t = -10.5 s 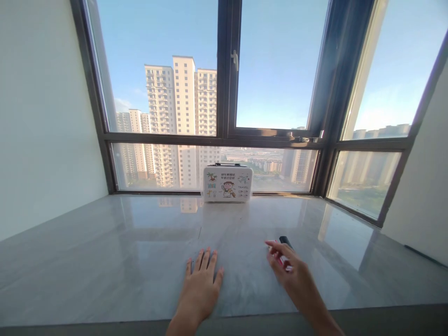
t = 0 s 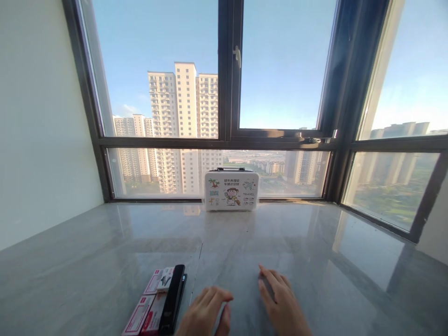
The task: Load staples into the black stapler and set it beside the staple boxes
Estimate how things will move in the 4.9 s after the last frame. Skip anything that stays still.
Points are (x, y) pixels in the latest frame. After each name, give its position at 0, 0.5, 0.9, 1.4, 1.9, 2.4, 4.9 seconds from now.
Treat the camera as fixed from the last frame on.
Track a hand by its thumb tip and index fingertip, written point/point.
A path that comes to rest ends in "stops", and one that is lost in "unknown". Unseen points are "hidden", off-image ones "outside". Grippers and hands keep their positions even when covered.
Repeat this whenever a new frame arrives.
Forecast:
black stapler: (172, 299) (172, 299) (172, 299) (172, 299) (172, 299) (172, 299) (236, 291)
left hand: (225, 309)/(232, 304) (239, 317)/(237, 285) (237, 317)/(236, 285) (234, 313)/(237, 286) (234, 313)/(236, 286) (235, 313)/(236, 286) outside/(240, 304)
right hand: (260, 282)/(258, 268) (260, 296)/(262, 271) stops

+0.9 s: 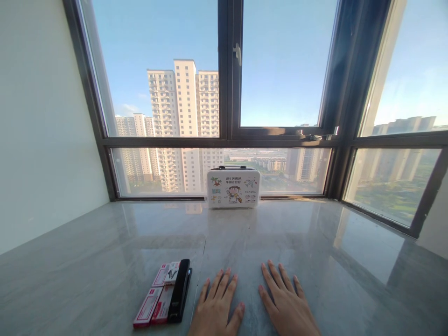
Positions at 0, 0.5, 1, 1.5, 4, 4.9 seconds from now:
black stapler: (180, 290) (180, 290) (180, 290) (180, 290) (238, 282) (253, 278)
pink staple box: (163, 306) (163, 306) (163, 306) (163, 306) (163, 306) (222, 310)
left hand: (241, 306)/(239, 277) (238, 303)/(240, 278) (238, 303)/(239, 278) (238, 303)/(239, 278) (241, 323)/(243, 295) unknown

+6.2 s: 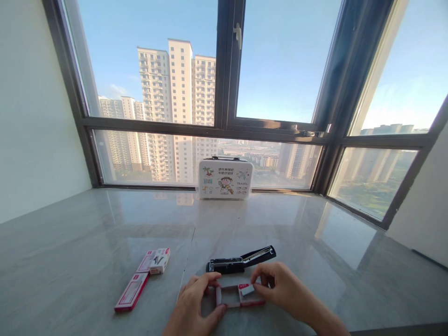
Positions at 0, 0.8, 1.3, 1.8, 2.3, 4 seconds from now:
black stapler: (239, 263) (237, 262) (231, 262) (234, 263) (223, 264) (232, 280)
pink staple box: (244, 295) (226, 287) stops
pink staple box: (132, 291) (132, 291) (132, 291) (132, 291) (132, 291) (186, 305)
strip of silver staples: (247, 290) (225, 271) (218, 264) hidden hidden hidden
left hand: (219, 307)/(221, 276) (212, 275)/(211, 265) (212, 274)/(211, 266) (212, 274)/(212, 267) (208, 276)/(212, 263) (189, 313)/(197, 285)
right hand: (257, 286)/(252, 285) (229, 276)/(227, 271) (222, 269)/(224, 264) (252, 244)/(248, 245) (224, 269)/(227, 264) (232, 277)/(231, 266)

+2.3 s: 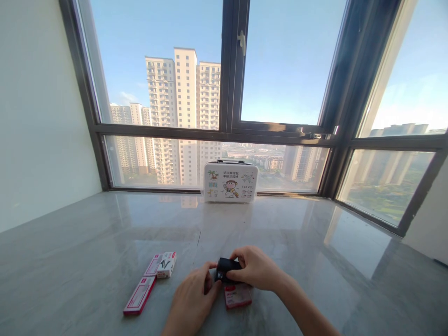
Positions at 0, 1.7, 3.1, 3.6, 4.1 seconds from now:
black stapler: (230, 271) (240, 287) (241, 288) (242, 286) (321, 270)
pink staple box: (140, 295) (195, 312) (236, 316) stops
pink staple box: (153, 266) (153, 266) (179, 304) (230, 293) (314, 278)
small white printed box: (167, 264) (167, 264) (167, 264) (167, 264) (180, 264)
left hand: (215, 282)/(219, 269) (197, 321)/(204, 292) (180, 317)/(177, 277) (241, 324)/(235, 271) (189, 258)/(180, 279)
right hand: (231, 276)/(234, 271) (240, 285)/(238, 273) (243, 287)/(238, 276) (248, 285)/(241, 274) (241, 330)/(251, 273)

